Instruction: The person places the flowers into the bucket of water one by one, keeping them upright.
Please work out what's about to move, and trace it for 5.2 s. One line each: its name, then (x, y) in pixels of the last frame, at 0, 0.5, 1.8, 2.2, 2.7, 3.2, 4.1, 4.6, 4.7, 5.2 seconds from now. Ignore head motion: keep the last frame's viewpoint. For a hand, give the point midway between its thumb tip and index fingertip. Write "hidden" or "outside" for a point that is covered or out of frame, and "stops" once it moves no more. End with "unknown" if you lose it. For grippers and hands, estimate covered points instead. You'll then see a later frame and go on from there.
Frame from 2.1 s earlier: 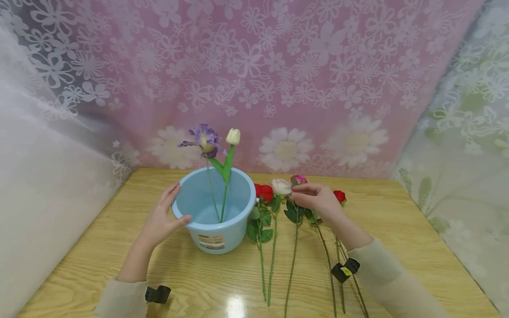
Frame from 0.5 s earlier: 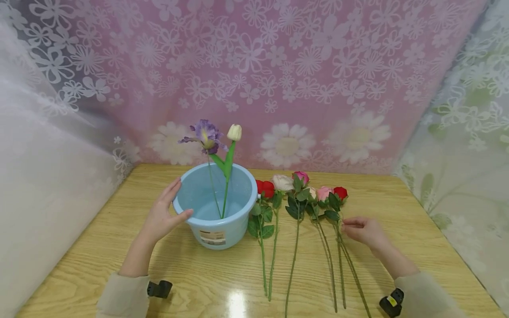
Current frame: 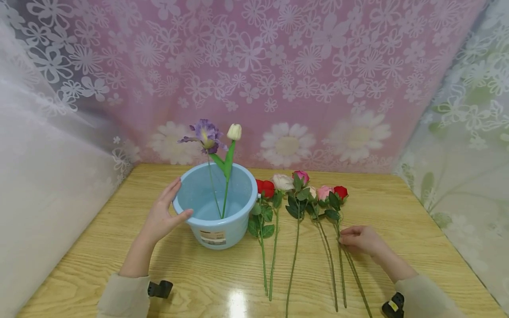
light pink rose: (338, 233) (338, 233) (348, 214) (347, 206) (329, 190) (310, 176) (280, 148) (287, 122) (287, 119) (272, 128)
right hand: (345, 236) (345, 238) (352, 220) (350, 213) (333, 202) (314, 191) (283, 167) (283, 140) (281, 137) (267, 146)

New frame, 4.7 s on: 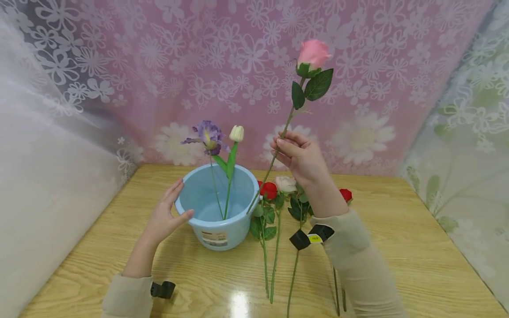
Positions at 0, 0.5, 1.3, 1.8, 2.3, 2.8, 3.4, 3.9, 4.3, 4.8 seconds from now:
light pink rose: (289, 121) (274, 129) (253, 151) (239, 157) (231, 163) (224, 170) (215, 172) (195, 171) stops
right hand: (283, 139) (269, 148) (253, 172) (244, 179) (238, 185) (232, 189) (226, 191) (233, 188) (252, 182) (275, 186)

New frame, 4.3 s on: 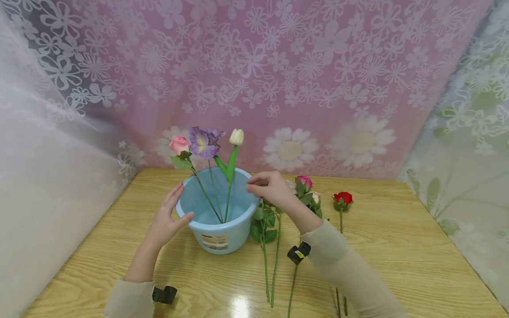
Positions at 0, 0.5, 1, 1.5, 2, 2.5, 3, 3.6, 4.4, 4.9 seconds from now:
right hand: (252, 185) (274, 189) (300, 198) (327, 209) (347, 219) (350, 227) (348, 235) (344, 239) (345, 240) (350, 231)

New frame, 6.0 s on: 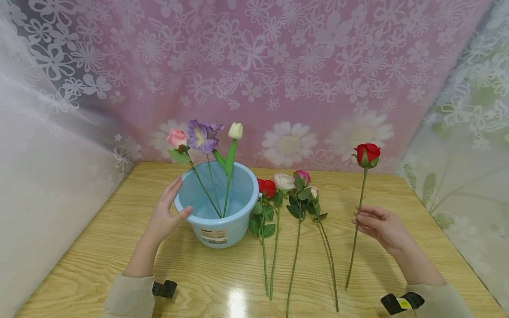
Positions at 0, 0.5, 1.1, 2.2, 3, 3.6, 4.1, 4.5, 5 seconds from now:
red rose with bare stem: (360, 206) (341, 205) (316, 197) (285, 167) (280, 139) (285, 118) (273, 132) (263, 142) (253, 151)
right hand: (361, 213) (343, 210) (317, 203) (287, 176) (281, 150) (280, 133) (270, 145) (260, 158) (251, 170)

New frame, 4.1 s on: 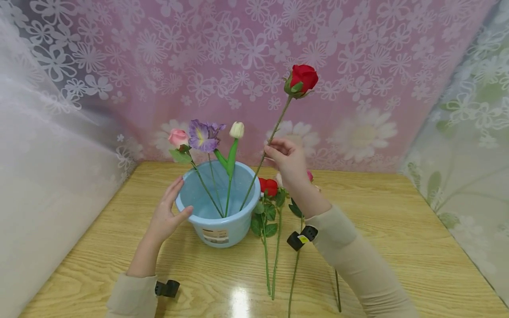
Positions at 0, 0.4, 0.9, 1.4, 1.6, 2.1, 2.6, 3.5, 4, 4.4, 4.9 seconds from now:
red rose with bare stem: (274, 132) (264, 141) (254, 150) (249, 155) (249, 157) (243, 166) stops
right hand: (271, 145) (261, 157) (253, 170) (250, 177) (251, 178) (250, 177) (263, 178) (305, 194) (323, 203) (332, 208) (333, 219)

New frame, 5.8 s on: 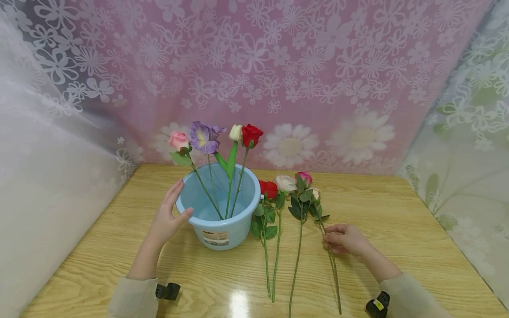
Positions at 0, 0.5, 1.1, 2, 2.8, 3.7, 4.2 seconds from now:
peach rose: (328, 239) (328, 239) (331, 235) (336, 206) (318, 184) (289, 143) (276, 118)
right hand: (330, 231) (331, 232) (335, 229) (340, 213) (322, 196) (293, 160) (277, 140)

